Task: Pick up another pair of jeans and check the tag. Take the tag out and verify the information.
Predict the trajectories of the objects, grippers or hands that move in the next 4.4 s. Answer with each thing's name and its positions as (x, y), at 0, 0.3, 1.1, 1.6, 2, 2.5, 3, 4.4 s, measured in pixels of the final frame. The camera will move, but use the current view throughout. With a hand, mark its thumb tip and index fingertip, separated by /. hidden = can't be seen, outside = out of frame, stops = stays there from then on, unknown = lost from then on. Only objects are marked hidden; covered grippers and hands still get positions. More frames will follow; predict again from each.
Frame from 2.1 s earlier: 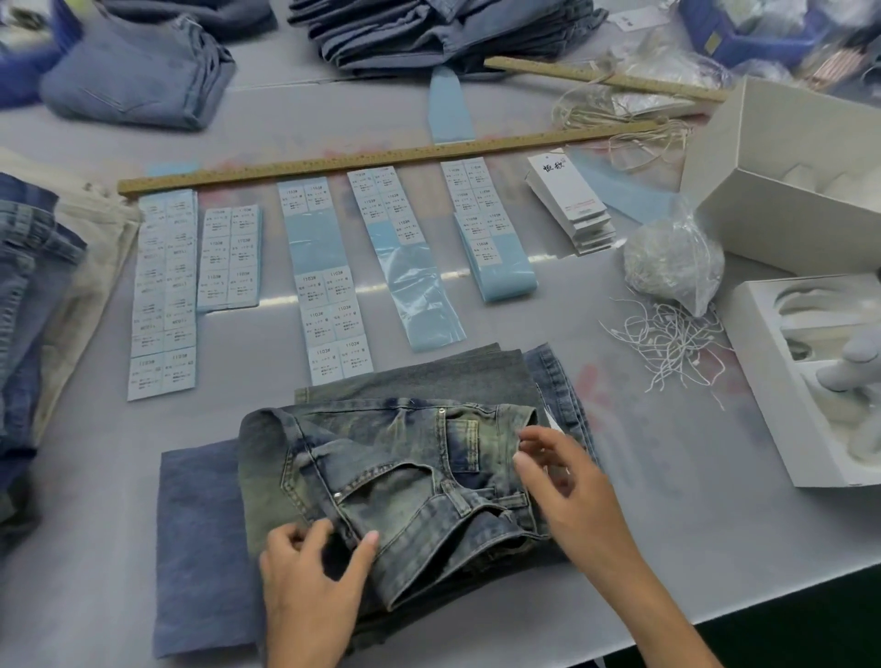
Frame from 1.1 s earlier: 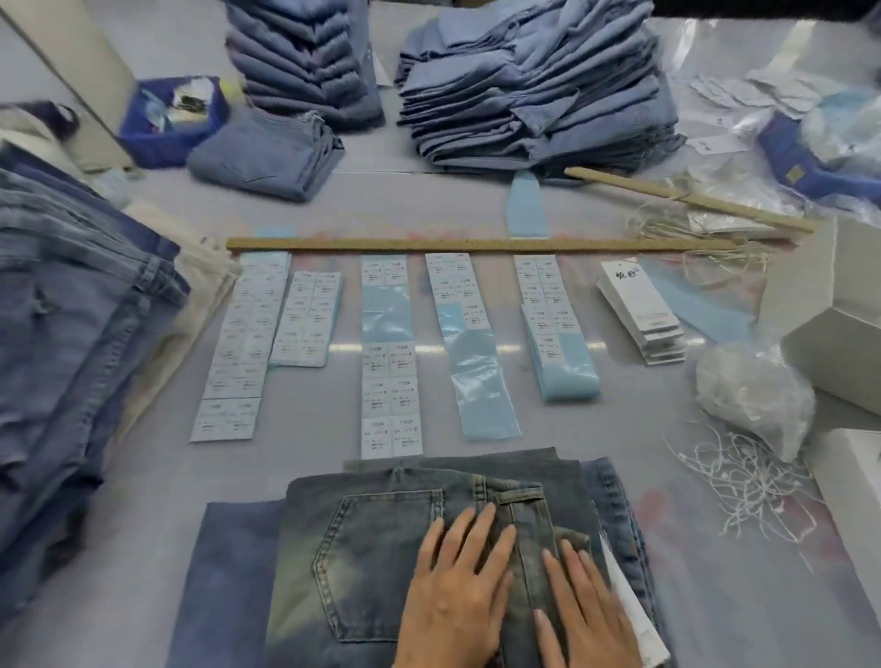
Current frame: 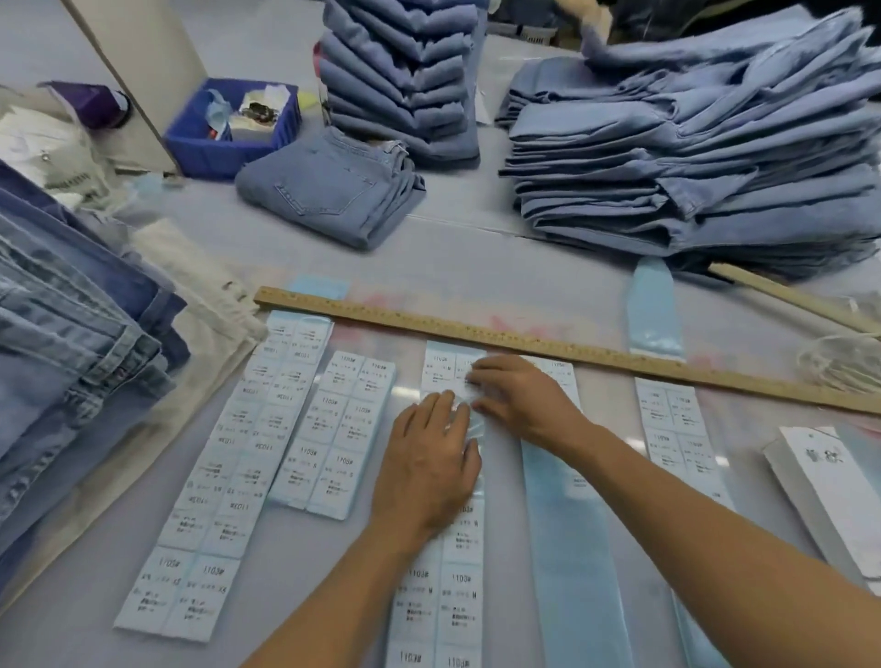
small white size sticker: (468, 366) (469, 377) (632, 447) outside outside outside outside outside
white hang tag: (840, 496) (840, 496) (840, 496) (840, 496) (840, 496) (840, 496) (840, 496) (871, 501)
half-used blue sticker strip: (447, 530) (445, 532) (451, 513) (449, 497) stops
left hand: (468, 442)/(458, 407) (465, 440)/(457, 414) (442, 409)/(444, 397) outside outside outside outside outside
right hand: (475, 400)/(470, 373) (479, 398)/(474, 387) (643, 434)/(645, 425) outside outside outside outside outside

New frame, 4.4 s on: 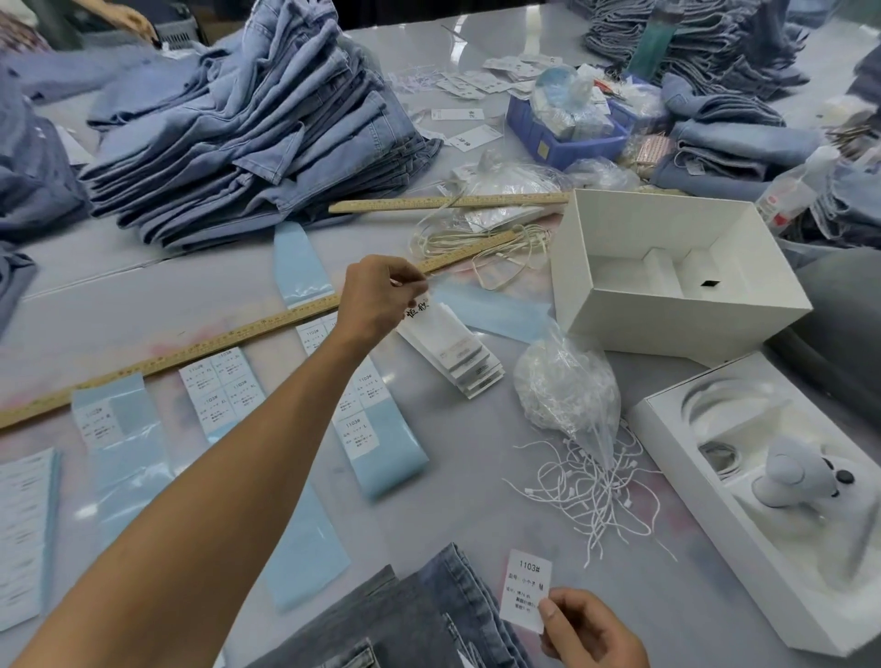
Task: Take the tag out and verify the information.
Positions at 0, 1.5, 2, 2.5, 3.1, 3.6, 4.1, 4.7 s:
small white size sticker: (524, 590) outside outside outside outside hidden hidden hidden
white hang tag: (434, 324) outside outside outside outside outside outside outside
white tag string: hidden hidden hidden (548, 562) (495, 540) outside outside outside
left hand: (421, 285)/(423, 282) outside outside (414, 662)/(404, 650) (400, 649)/(411, 645) outside outside outside
right hand: (539, 610)/(539, 618) outside outside (523, 551)/(515, 546) (488, 552)/(484, 536) outside outside outside

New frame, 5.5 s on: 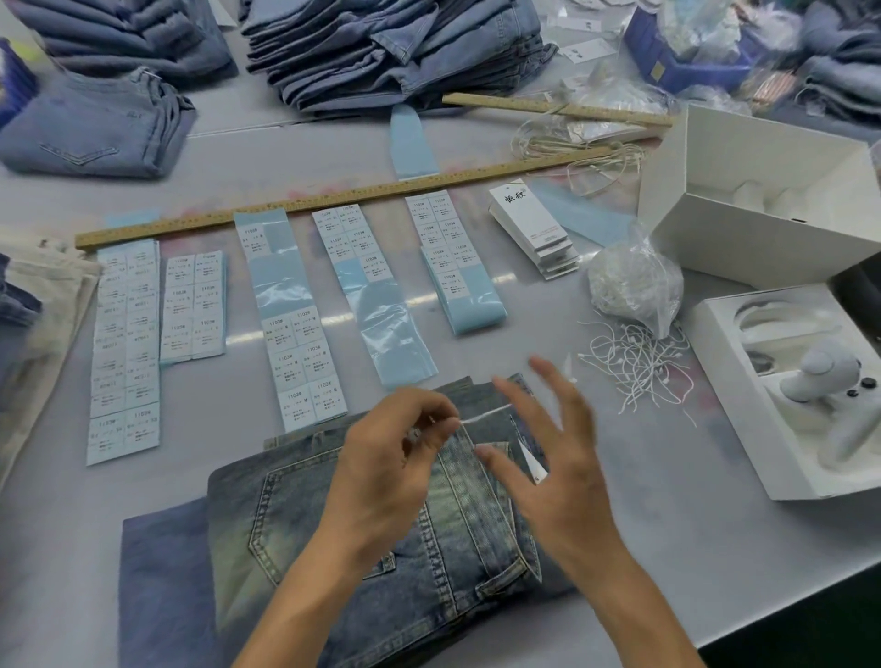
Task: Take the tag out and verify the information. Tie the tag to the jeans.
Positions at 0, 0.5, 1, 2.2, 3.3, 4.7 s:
white hang tag: (482, 416) (536, 439) (535, 446) (477, 470) (456, 438) (485, 434)
white tag string: (456, 423) (455, 440) (434, 429) (393, 393) (445, 419) (436, 444)
left hand: (452, 425)/(455, 419) (441, 423)/(437, 418) (421, 430)/(434, 423) (355, 348)/(358, 345) (443, 422)/(445, 401) (453, 454)/(439, 423)
right hand: (475, 446)/(493, 377) (453, 441)/(452, 450) (434, 438)/(431, 434) (482, 442)/(478, 415) (455, 423)/(458, 416) (448, 455)/(447, 452)

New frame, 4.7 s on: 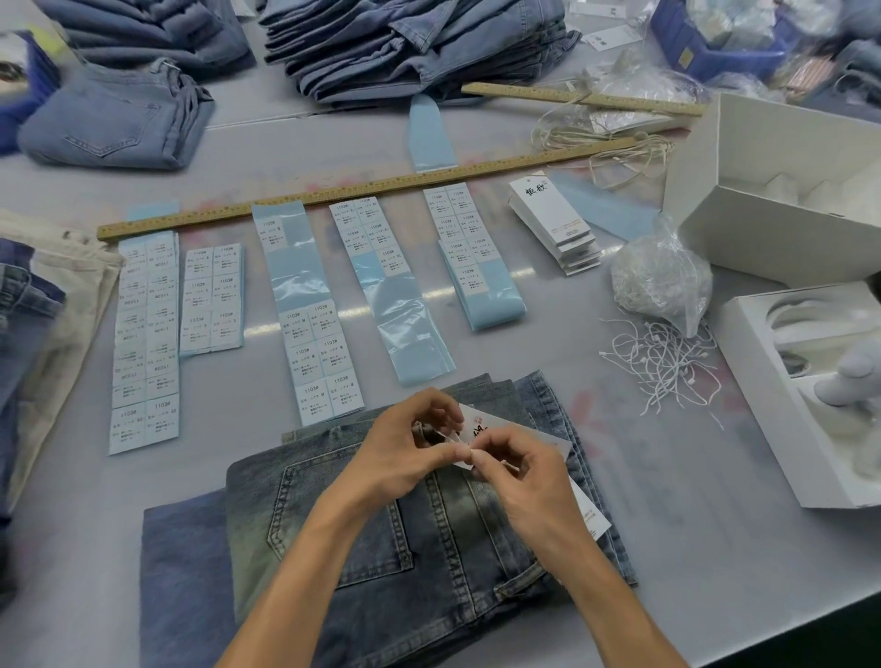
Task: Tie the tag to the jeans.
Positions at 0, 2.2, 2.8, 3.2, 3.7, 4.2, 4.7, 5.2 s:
white hang tag: (509, 434) (346, 566) hidden hidden hidden hidden hidden hidden
white tag string: (460, 443) (393, 496) hidden hidden hidden hidden hidden hidden
blue jeans with leopard pocket flap: (21, 331) outside (422, 538) (379, 546) (373, 569) (366, 551) (385, 556) (381, 568)
right hand: (468, 454)/(467, 450) (30, 574)/outside unknown

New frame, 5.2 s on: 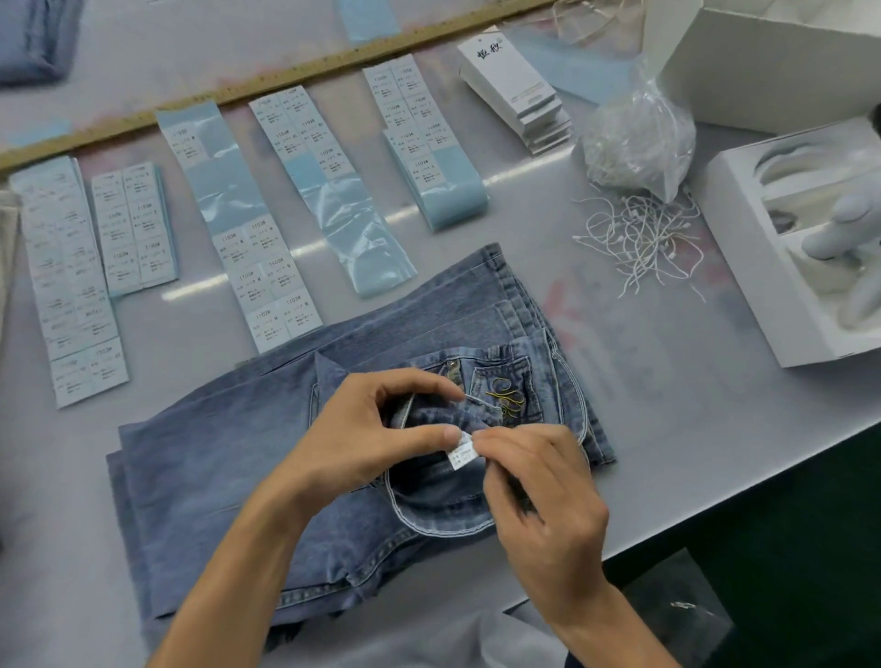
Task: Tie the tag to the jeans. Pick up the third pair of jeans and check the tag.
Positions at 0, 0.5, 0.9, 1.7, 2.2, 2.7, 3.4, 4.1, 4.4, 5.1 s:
blue jeans with leopard pocket flap: (351, 475) (346, 472) (347, 472) (350, 398) (173, 437) stops
sticker strip with blue end: (62, 258) (62, 258) (62, 258) (62, 258) (62, 258) (62, 258) (62, 258) (62, 258) (70, 275) (68, 302)
left hand: (460, 431)/(463, 399) (455, 445)/(462, 401) (438, 344)/(445, 313) (308, 466)/(428, 421) (249, 262)/(234, 233) (71, 357)/(34, 335) (98, 399)/(40, 390) (77, 407)/(66, 395) (68, 401)/(69, 396) (52, 405)/(43, 394)
right hand: (498, 444)/(485, 436) (501, 459)/(497, 452) (514, 404)/(499, 418) (444, 386)/(421, 372) (277, 286)/(260, 268) (187, 287)/(156, 273) (136, 356)/(108, 344) (101, 350)/(82, 329) (103, 337)/(85, 317) (112, 361)/(103, 358)

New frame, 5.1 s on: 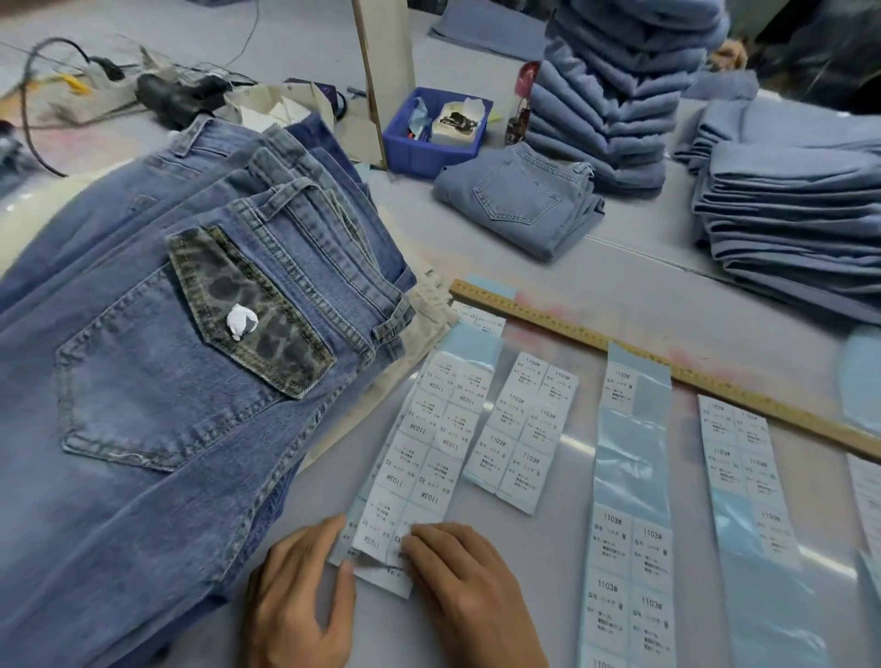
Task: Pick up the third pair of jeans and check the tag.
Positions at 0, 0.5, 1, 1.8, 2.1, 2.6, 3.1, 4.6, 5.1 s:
sticker strip with blue end: (429, 448) (428, 460) (438, 573) (420, 460) (430, 459) (428, 459) (427, 458) (404, 460) (382, 449)
left hand: (345, 559)/(342, 523) (395, 596)/(376, 521) (427, 409)/(471, 382) (388, 569)/(380, 511) (393, 578)/(382, 507) (386, 587)/(379, 514) (384, 591)/(376, 518) (382, 540)/(363, 567) (365, 545)/(371, 546)
right hand: (417, 550)/(413, 539) (388, 577)/(380, 560) (480, 503)/(470, 508) (401, 566)/(409, 541) (403, 565)/(411, 547) (411, 568)/(412, 551) (417, 553)/(417, 549) (398, 555)/(388, 549) (382, 547)/(378, 537)

